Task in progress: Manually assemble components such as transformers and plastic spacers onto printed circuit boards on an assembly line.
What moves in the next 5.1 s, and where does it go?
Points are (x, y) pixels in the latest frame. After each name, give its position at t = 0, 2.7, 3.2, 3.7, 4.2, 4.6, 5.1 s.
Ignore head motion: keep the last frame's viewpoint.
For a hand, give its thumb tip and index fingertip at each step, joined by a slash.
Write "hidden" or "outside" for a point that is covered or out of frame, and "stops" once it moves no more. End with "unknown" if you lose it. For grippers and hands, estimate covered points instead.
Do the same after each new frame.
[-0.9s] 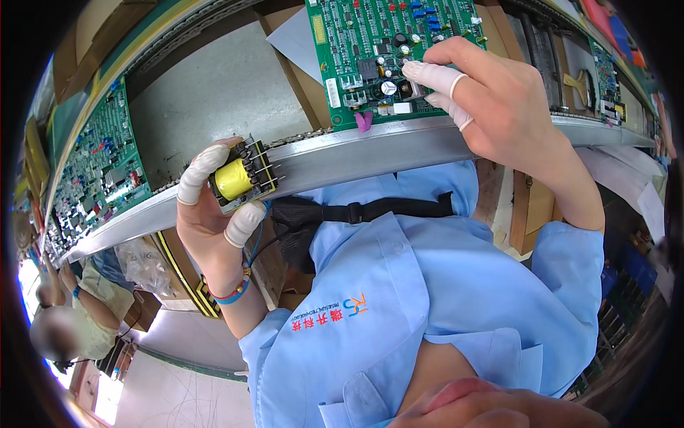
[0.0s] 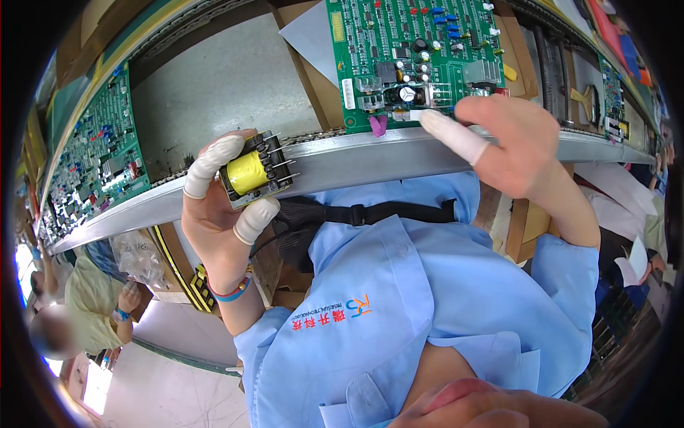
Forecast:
yellow transformer: (254, 171) (470, 80) (473, 77) (473, 77) (602, 112) (606, 120) (625, 125)
green circuit board: (417, 56) (417, 56) (417, 56) (417, 56) (545, 62) (576, 79) (620, 92)
left hand: (284, 210)/(232, 140) (447, 101)/(448, 47) (455, 61)/outside (373, 31)/(328, 1) unknown

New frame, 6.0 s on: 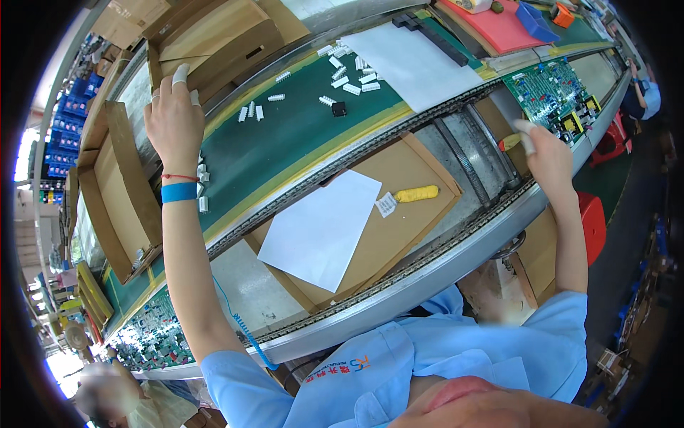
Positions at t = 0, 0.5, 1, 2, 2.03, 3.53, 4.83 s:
left hand: (189, 93)/(185, 68) (195, 127)/(175, 89) (330, 289)/(318, 252) (360, 289)/(364, 273) (360, 289)/(364, 273) (357, 290)/(364, 273) (261, 382)/(247, 379)
right hand: (530, 142)/(518, 125) (452, 56)/(435, 43) (478, 47)/(466, 35) (453, 26)/(441, 18) (452, 25)/(440, 17) (423, 12)/(409, 5) (431, 15)/(429, 1)

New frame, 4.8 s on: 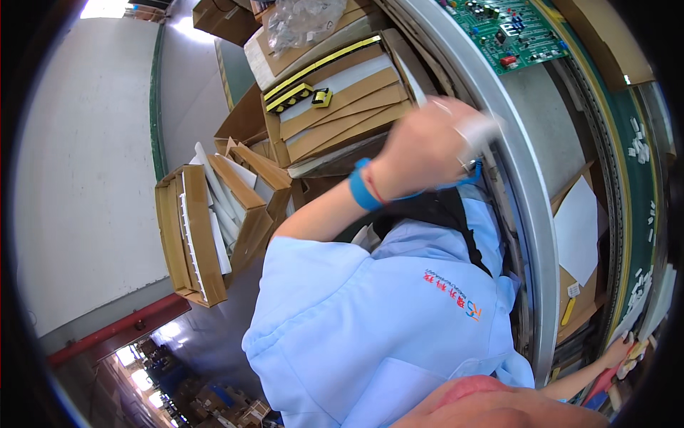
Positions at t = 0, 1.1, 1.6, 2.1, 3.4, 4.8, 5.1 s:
yellow transformer: (322, 97) (320, 80) (326, 83) hidden hidden hidden hidden
bunch of white ceramic resistors: (638, 142) (638, 142) (638, 142) (638, 142) (638, 142) (643, 155) (640, 178)
left hand: (471, 139)/(492, 127) (324, 81)/(317, 75) (301, 96)/(289, 90) (288, 92)/(280, 81) (538, 259)/(555, 260) stops
right hand: (627, 332)/(633, 333) (627, 342)/(634, 338) (627, 348)/(632, 347) (622, 346)/(630, 342) (640, 208)/(642, 194) (631, 159)/(637, 153) (633, 172)/(639, 166)

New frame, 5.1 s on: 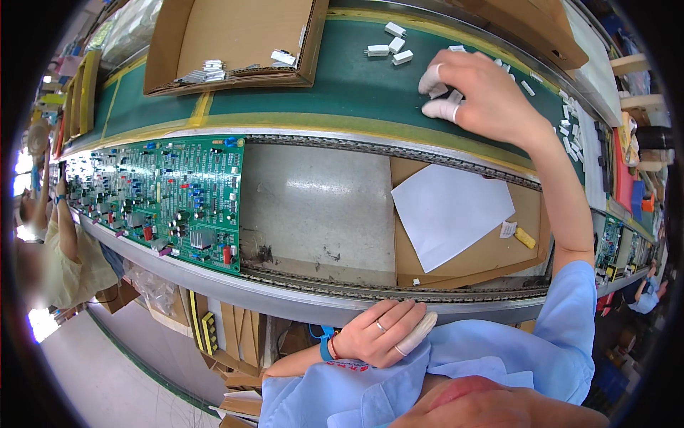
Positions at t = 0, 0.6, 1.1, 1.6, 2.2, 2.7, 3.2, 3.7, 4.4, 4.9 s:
green circuit board: (205, 201) (205, 201) (205, 201) (205, 201) (205, 201) (238, 188) (411, 210) (425, 218) stops
green circuit board: (144, 193) (144, 193) (144, 193) (144, 193) (149, 181) (159, 183) (306, 207) (293, 217) stops
bunch of white ceramic resistors: (440, 80) (449, 88) (427, 65) (449, 77) stops
left hand: (415, 326)/(424, 316) (414, 327)/(425, 314) (405, 326)/(417, 315) (400, 319)/(422, 308) (134, 174)/(130, 159) (158, 178)/(155, 147) (283, 193)/(294, 162) (373, 188)/(391, 160) (545, 113)/(542, 105) (494, 289)/(505, 271)
right hand: (425, 95)/(424, 75) (409, 45)/(406, 28) (440, 78)/(428, 64) (556, 143)/(554, 126) (560, 130)/(558, 117) (565, 148)/(557, 125) (551, 128)/(547, 116) (560, 148)/(557, 140) (559, 156)/(562, 152) (563, 163)/(568, 158)

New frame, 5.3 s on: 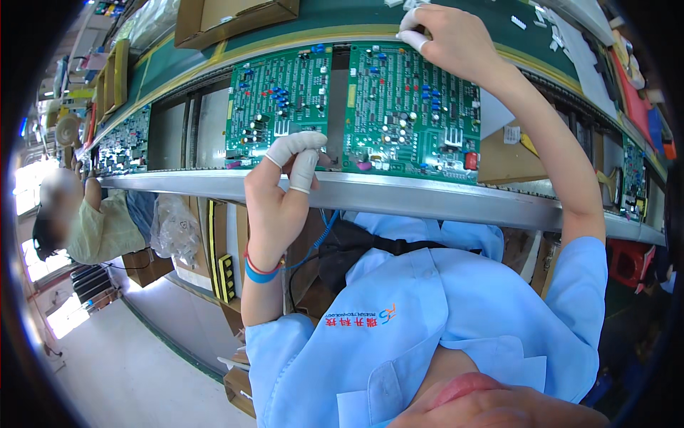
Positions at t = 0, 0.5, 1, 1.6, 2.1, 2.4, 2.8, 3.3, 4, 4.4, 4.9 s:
green circuit board: (411, 112) (413, 110) (435, 114) stops
green circuit board: (278, 105) (278, 105) (278, 105) (278, 105) (278, 105) (278, 105) (278, 105) (278, 105) (294, 112) (330, 108) (333, 109)
white plastic connector: (322, 150) (331, 151) (363, 138) (361, 138) (396, 147) stops
white plastic connector: hidden hidden hidden hidden hidden hidden hidden (198, 161) (201, 166) (246, 144) (257, 144)
left hand: (313, 156)/(319, 134) (328, 161)/(324, 158) (361, 142)/(349, 150) (354, 143)/(340, 152) outside outside outside (206, 163)/(204, 168) (213, 167)/(214, 169) (257, 147)/(253, 152) (263, 147)/(256, 151)
right hand: (406, 33)/(414, 33) (392, 46)/(398, 43) (507, 13)/(504, 3) (518, 19)/(523, 15) (524, 29)/(519, 24) (533, 38)/(521, 17) (538, 30)/(534, 22) (323, 24)/(327, 18) (281, 47)/(288, 41) (313, 46)/(320, 42) (392, 22)/(387, 14)

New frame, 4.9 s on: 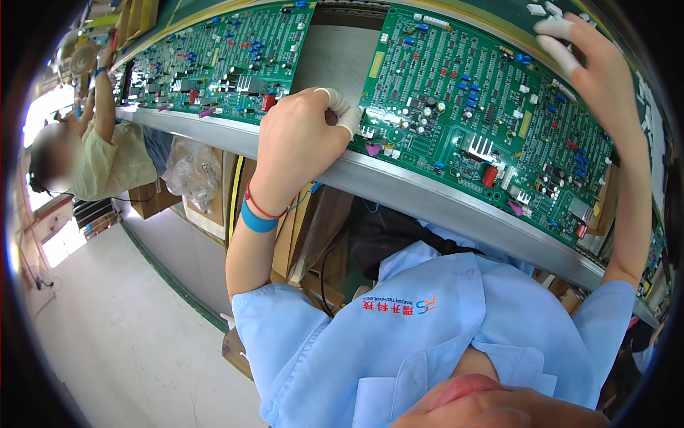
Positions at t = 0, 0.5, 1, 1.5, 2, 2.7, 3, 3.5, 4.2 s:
black relay: hidden hidden (662, 158) hidden (654, 194) (559, 179) (544, 174) (536, 187) (514, 176)
left hand: (354, 112)/(341, 112) (352, 106)/(337, 112) (321, 78)/(317, 70) (541, 61)/(533, 50) (422, 39)/(414, 23) (391, 138)/(395, 115) (375, 102)/(377, 80) outside outside

